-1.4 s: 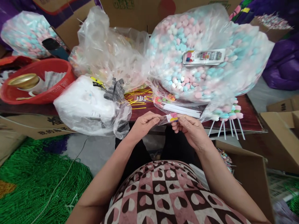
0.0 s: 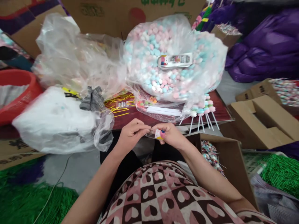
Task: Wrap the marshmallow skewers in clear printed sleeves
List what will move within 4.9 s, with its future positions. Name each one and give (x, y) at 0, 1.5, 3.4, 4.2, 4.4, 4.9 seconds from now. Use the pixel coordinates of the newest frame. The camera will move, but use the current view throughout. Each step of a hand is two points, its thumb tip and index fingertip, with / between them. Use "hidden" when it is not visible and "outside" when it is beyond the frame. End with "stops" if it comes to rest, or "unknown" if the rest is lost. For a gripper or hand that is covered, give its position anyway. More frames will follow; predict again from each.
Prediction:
clear printed sleeve: (156, 133) (144, 121) stops
pastel marshmallow skewer: (210, 105) (222, 102) (214, 88) (213, 97) (218, 95) (228, 99)
left hand: (149, 130)/(153, 128) (142, 119)/(142, 118) stops
right hand: (153, 135)/(150, 134) (230, 113)/(226, 115) (221, 84)/(224, 82) (222, 100)/(220, 102) (226, 99)/(222, 103) (237, 106)/(235, 109)

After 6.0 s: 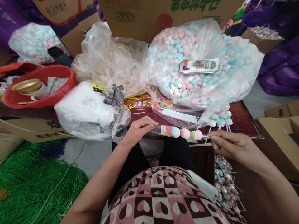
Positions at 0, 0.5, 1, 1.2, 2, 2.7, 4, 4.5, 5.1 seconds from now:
clear printed sleeve: (160, 129) (159, 129) (160, 128) (160, 128) (162, 130) (152, 126) (157, 128) stops
pastel marshmallow skewer: (189, 134) (187, 131) (190, 129) (191, 116) (166, 115) (182, 131) (186, 130) (188, 131) (185, 136)
left hand: (154, 126)/(158, 124) (154, 127)/(157, 124) (152, 127)/(155, 125) (155, 126)/(156, 125) (157, 127)/(157, 126) (148, 123)/(149, 122) (153, 125)/(154, 124) stops
right hand: (211, 138)/(207, 138) (207, 138)/(205, 139) (208, 136)/(206, 138) (204, 129)/(201, 130) (183, 129)/(181, 129) (201, 141)/(198, 141) (203, 142)/(202, 142) (205, 145)/(204, 144) (204, 146)/(201, 145)

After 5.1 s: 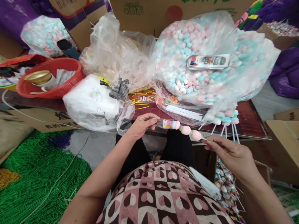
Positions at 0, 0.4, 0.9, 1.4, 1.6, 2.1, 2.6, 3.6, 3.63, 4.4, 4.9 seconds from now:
clear printed sleeve: (162, 123) (163, 126) (161, 116) (156, 107) (153, 106) (148, 98) (151, 95) (151, 101) (149, 101) (145, 106) (141, 106)
pastel marshmallow skewer: (188, 131) (184, 133) (177, 126) (167, 118) (165, 119) (162, 113) (162, 111) (160, 117) (158, 117) (155, 123) (153, 122)
left hand: (158, 119)/(159, 119) (160, 121)/(160, 122) (141, 108)/(162, 102) (164, 107)/(167, 106) (165, 111)/(166, 108) (162, 103)/(164, 104) (166, 109)/(166, 104) (147, 104)/(152, 89) (145, 102)/(150, 87) (147, 100)/(151, 91) (151, 107)/(152, 106)
right hand: (208, 142)/(205, 141) (203, 140)/(200, 140) (191, 138)/(189, 139) (180, 132)/(178, 131) (177, 132)/(174, 133) (173, 128)/(168, 133) (170, 129)/(166, 130) (170, 132)/(168, 136) (170, 132)/(167, 137) (168, 136)/(166, 141) (169, 134)/(165, 138)

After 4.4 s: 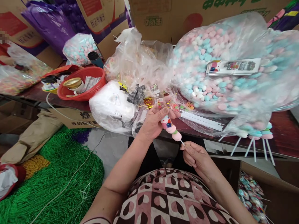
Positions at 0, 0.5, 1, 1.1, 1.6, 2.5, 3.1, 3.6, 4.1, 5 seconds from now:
clear printed sleeve: (162, 111) (158, 111) (169, 100) (160, 107) (158, 108) (164, 118) (169, 120) (174, 116) (174, 115) (170, 118)
pastel marshmallow skewer: (172, 129) (169, 128) (176, 119) (169, 124) (169, 124) (172, 127) (170, 121) (175, 119) (175, 118) (170, 120)
left hand: (167, 107)/(170, 98) (169, 113)/(170, 112) (168, 121)/(169, 109) (163, 113)/(165, 104) (166, 111)/(169, 111) (166, 110)/(170, 108) (175, 117)/(176, 119) (180, 127)/(181, 131) (176, 126)/(178, 125) (184, 129)/(182, 138)
right hand: (184, 143)/(182, 148) (185, 142)/(180, 145) (186, 140)/(182, 142) (186, 141)/(182, 143) (185, 141)/(182, 146) (184, 141)/(181, 145) (183, 140)/(179, 142) (186, 138)/(181, 141) (185, 136)/(180, 140) (193, 136)/(189, 135)

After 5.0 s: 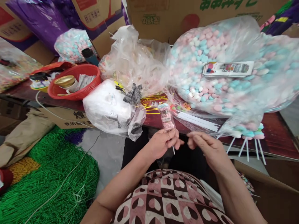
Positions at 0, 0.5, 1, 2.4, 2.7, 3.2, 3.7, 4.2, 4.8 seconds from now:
clear printed sleeve: (167, 119) (191, 128) (174, 119) (131, 111) (131, 112) (138, 111) (153, 110) (155, 111) (171, 120)
pastel marshmallow skewer: (167, 121) (190, 128) (173, 121) (132, 113) (131, 115) (138, 113) (153, 112) (154, 112) (169, 121)
gold twist tie: (153, 113) (153, 113) (153, 113) (153, 113) (156, 111) (157, 109) (151, 121) (153, 122) (160, 133)
left hand: (180, 130)/(179, 140) (187, 137)/(182, 139) (168, 129)/(166, 133) (135, 117)/(139, 122) (135, 117)/(138, 123) (142, 117)/(145, 122) (156, 121)/(154, 127) (155, 119)/(155, 126) (163, 131)/(161, 140)
right hand: (190, 138)/(186, 136) (187, 129)/(190, 122) (166, 121)/(167, 118) (158, 114)/(158, 114) (162, 116)/(161, 117) (160, 113)/(162, 111) (158, 122)/(157, 124) (158, 123)/(157, 125) (162, 133)/(158, 125)

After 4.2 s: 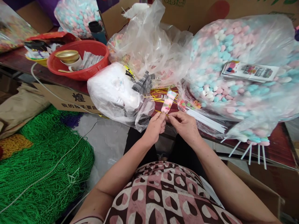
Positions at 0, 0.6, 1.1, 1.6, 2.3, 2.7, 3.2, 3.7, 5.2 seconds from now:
clear printed sleeve: (168, 103) (186, 114) (180, 108) (181, 107) (176, 107) (172, 107) (177, 107) (184, 112) (179, 115)
pastel marshmallow skewer: (167, 105) (184, 116) (179, 110) (180, 108) (175, 109) (171, 109) (176, 109) (182, 114) (178, 115)
gold twist tie: (166, 114) (177, 126) (179, 120) (183, 119) (179, 118) (176, 118) (174, 119) (187, 125) (217, 126)
left hand: (168, 111)/(166, 119) (175, 124)/(173, 133) (175, 115)/(175, 125) unknown
right hand: (169, 116)/(167, 119) (175, 127)/(170, 118) (176, 119)/(177, 122) (176, 120)/(176, 122) (175, 119)/(172, 116) (174, 118)/(172, 118) (175, 117)/(173, 120) (177, 121)/(178, 124) (182, 124)/(182, 127)

